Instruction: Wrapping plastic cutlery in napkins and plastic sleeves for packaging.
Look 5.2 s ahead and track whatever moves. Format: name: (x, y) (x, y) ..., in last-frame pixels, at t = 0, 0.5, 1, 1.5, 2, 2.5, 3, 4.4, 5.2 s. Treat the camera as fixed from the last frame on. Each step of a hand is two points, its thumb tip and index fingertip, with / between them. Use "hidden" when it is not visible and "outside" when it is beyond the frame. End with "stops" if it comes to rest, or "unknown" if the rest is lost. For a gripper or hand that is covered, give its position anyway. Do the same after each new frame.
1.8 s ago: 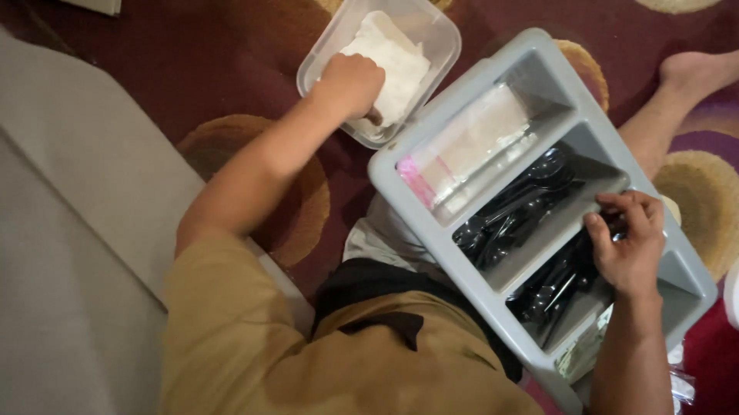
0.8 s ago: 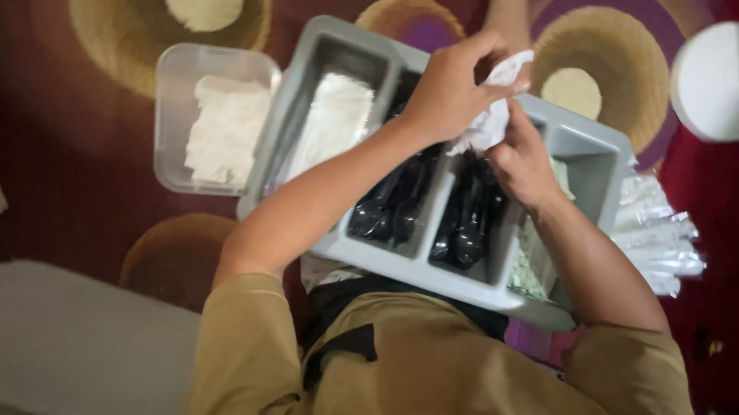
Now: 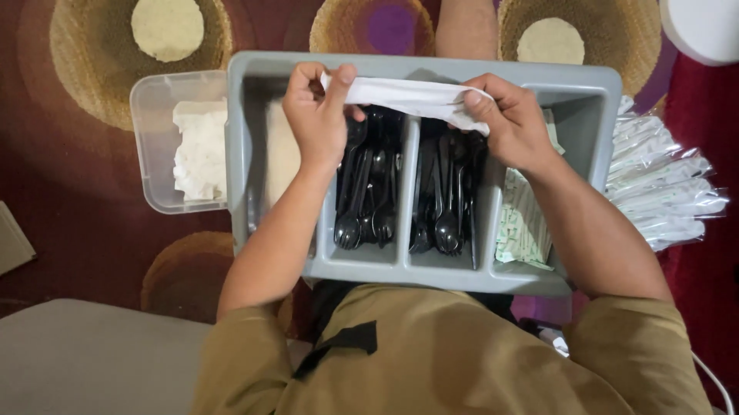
white paper napkin: (406, 97) (441, 140) (400, 119) (445, 113) (527, 80) (501, 77) (490, 67) (469, 85) (452, 101)
black plastic fork: hidden hidden hidden hidden hidden hidden (473, 77) (458, 122) (446, 127)
left hand: (350, 70)/(335, 86) (436, 157)/(434, 121) (384, 97)/(382, 100) (422, 122)/(410, 110) (435, 175)/(438, 184) (419, 164)/(420, 179) (411, 117)/(426, 115) (454, 166)/(446, 120) (441, 149)/(438, 112)
right hand: (469, 96)/(457, 106) (440, 134)/(438, 123) (477, 115)/(484, 116) (459, 98)/(464, 58) (580, 34)/(595, 26) (531, 56)/(546, 18) (516, 70)/(530, 13) (469, 91)/(497, 38) (467, 109)/(480, 113)

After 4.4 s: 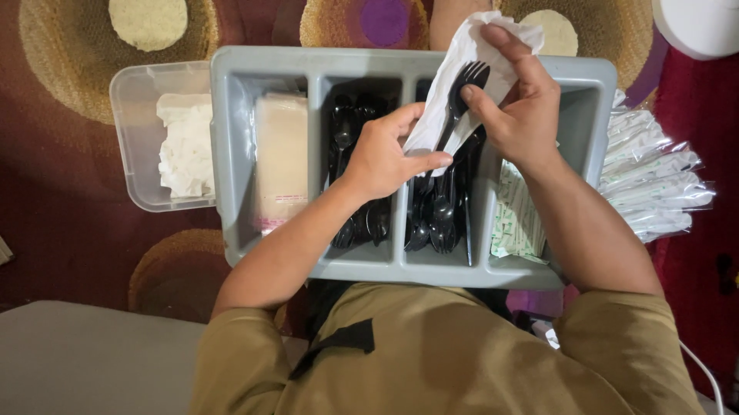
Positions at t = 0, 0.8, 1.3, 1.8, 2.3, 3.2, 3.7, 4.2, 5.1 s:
white paper napkin: (464, 78) (447, 95) (441, 79) (433, 89) (413, 118) (439, 80) (432, 83) (445, 90) (447, 86)
black plastic fork: (453, 118) (441, 122) (434, 114) (432, 120) (408, 147) (441, 113) (430, 115) (435, 120) (431, 111)
left hand: (449, 162)/(440, 115) (436, 145)/(432, 106) (434, 134)/(418, 90) (402, 109)/(397, 75) (406, 106)/(397, 102) (429, 138)/(408, 84) (429, 148)/(424, 123) (424, 151)/(410, 142) (421, 143)/(418, 104)
right hand: (465, 85)/(493, 31) (462, 104)/(475, 108) (448, 130)/(464, 64) (435, 133)/(457, 81) (414, 154)/(413, 116) (443, 122)/(467, 67) (444, 116)/(463, 65) (496, 88)/(490, 39) (489, 72)/(498, 47)

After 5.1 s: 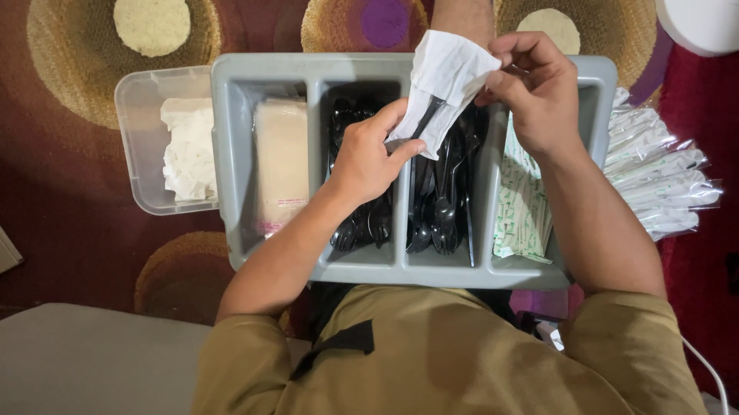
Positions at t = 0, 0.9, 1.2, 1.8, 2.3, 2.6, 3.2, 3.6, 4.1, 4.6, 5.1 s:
white paper napkin: (445, 88) (446, 91) (441, 90) (437, 85) (434, 80) (438, 81) (415, 104) (419, 108) (411, 121) (408, 124) (401, 128)
black plastic fork: (430, 113) (430, 115) (429, 115) (428, 110) (423, 110) (426, 110) (412, 130) (409, 133) (406, 139) (404, 139) (400, 139)
left hand: (420, 145)/(417, 106) (421, 144)/(418, 104) (423, 144)/(419, 105) (423, 141)/(414, 107) (423, 140)/(409, 97) (425, 141)/(411, 97) (391, 102)/(384, 76) (405, 108)/(403, 99) (395, 110)/(399, 109) (394, 104)/(392, 108) (393, 108)/(392, 102)
right hand: (486, 74)/(495, 49) (471, 82)/(490, 36) (468, 82)/(480, 51) (450, 96)/(445, 84) (440, 111)/(434, 92) (437, 112)/(440, 89) (420, 131)/(421, 111) (409, 134)/(411, 111) (411, 143)/(411, 124) (411, 143)/(434, 100) (405, 144)/(421, 86)

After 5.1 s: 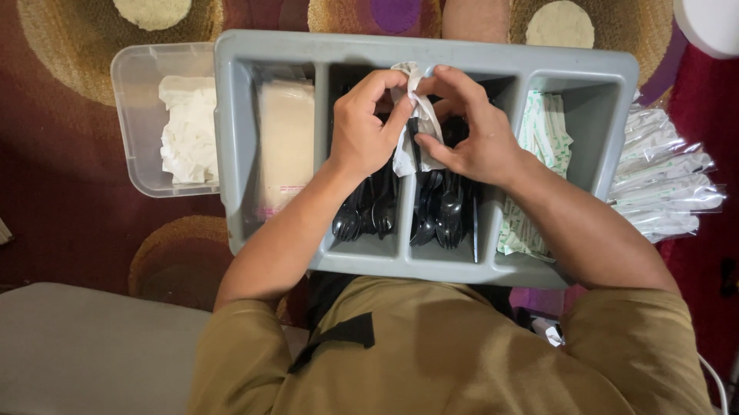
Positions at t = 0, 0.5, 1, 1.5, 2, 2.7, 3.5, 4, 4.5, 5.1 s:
white paper napkin: (416, 118) (414, 116) (410, 116) (414, 121) (445, 72) (455, 67) (451, 61) (451, 59) (457, 63) (458, 58)
black plastic fork: (413, 129) (417, 128) (414, 130) (416, 134) (438, 91) (451, 80) (447, 72) (447, 69) (454, 72) (454, 69)
left hand: (408, 96)/(408, 90) (418, 99)/(406, 67) (398, 84)/(400, 68) (405, 85)/(409, 72) (422, 109)/(420, 93) (432, 119)/(432, 103) (415, 109)/(425, 110) (434, 117)/(439, 108) (448, 121)/(437, 114) (413, 112)/(424, 95)
right hand: (418, 135)/(440, 73) (421, 138)/(438, 68) (422, 134)/(444, 77) (420, 139)/(414, 106) (456, 94)/(452, 52) (443, 99)/(460, 51) (443, 102)/(464, 40) (450, 95)/(464, 38) (446, 94)/(470, 33) (445, 93)/(474, 33)

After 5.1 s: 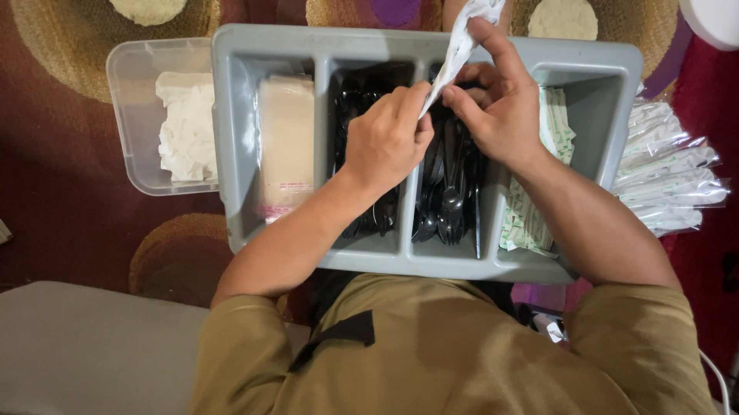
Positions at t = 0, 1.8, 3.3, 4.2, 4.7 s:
white paper napkin: (458, 52) hidden (591, 25) (578, 13) (442, 114)
black plastic fork: (454, 63) hidden (582, 33) (570, 25) (442, 126)
clear plastic sleeve: hidden hidden (299, 144) (235, 82) (385, 101)
left hand: (413, 108)/(423, 90) (328, 78)/(323, 76) (249, 98)/(265, 96) (232, 59)/(239, 56) (361, 81)/(367, 77)

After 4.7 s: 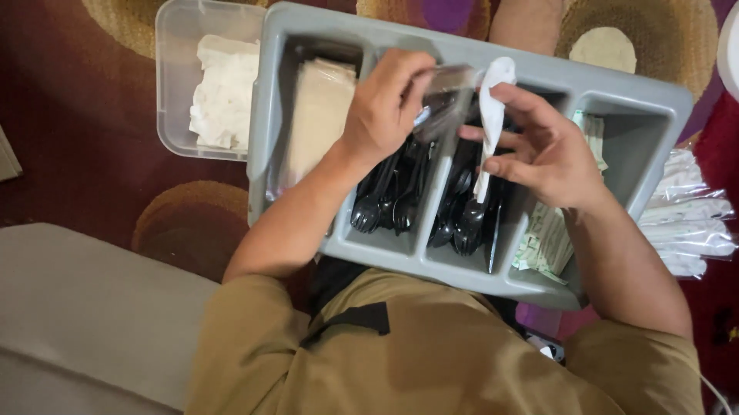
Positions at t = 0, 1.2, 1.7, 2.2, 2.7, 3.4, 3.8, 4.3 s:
white paper napkin: (492, 118) (493, 93) (463, 132) (451, 131) (458, 125) stops
black plastic fork: (490, 129) (491, 104) (465, 142) (453, 141) (459, 134) stops
clear plastic sleeve: (441, 95) (450, 80) (399, 49) (407, 51) (411, 55) (420, 61) stops
left hand: (422, 70)/(429, 68) (461, 119)/(465, 118) (411, 54)/(410, 61) (430, 73)/(427, 72) (422, 71)/(419, 67) (436, 83)/(432, 78) (435, 86)/(429, 81) (443, 102)/(442, 85)
right hand: (492, 166)/(497, 94) (481, 137)/(509, 71) (471, 178)/(460, 116) (460, 172)/(448, 120) (464, 167)/(456, 113) (463, 167)/(455, 113) (462, 168)/(452, 115) (464, 165)/(482, 111)

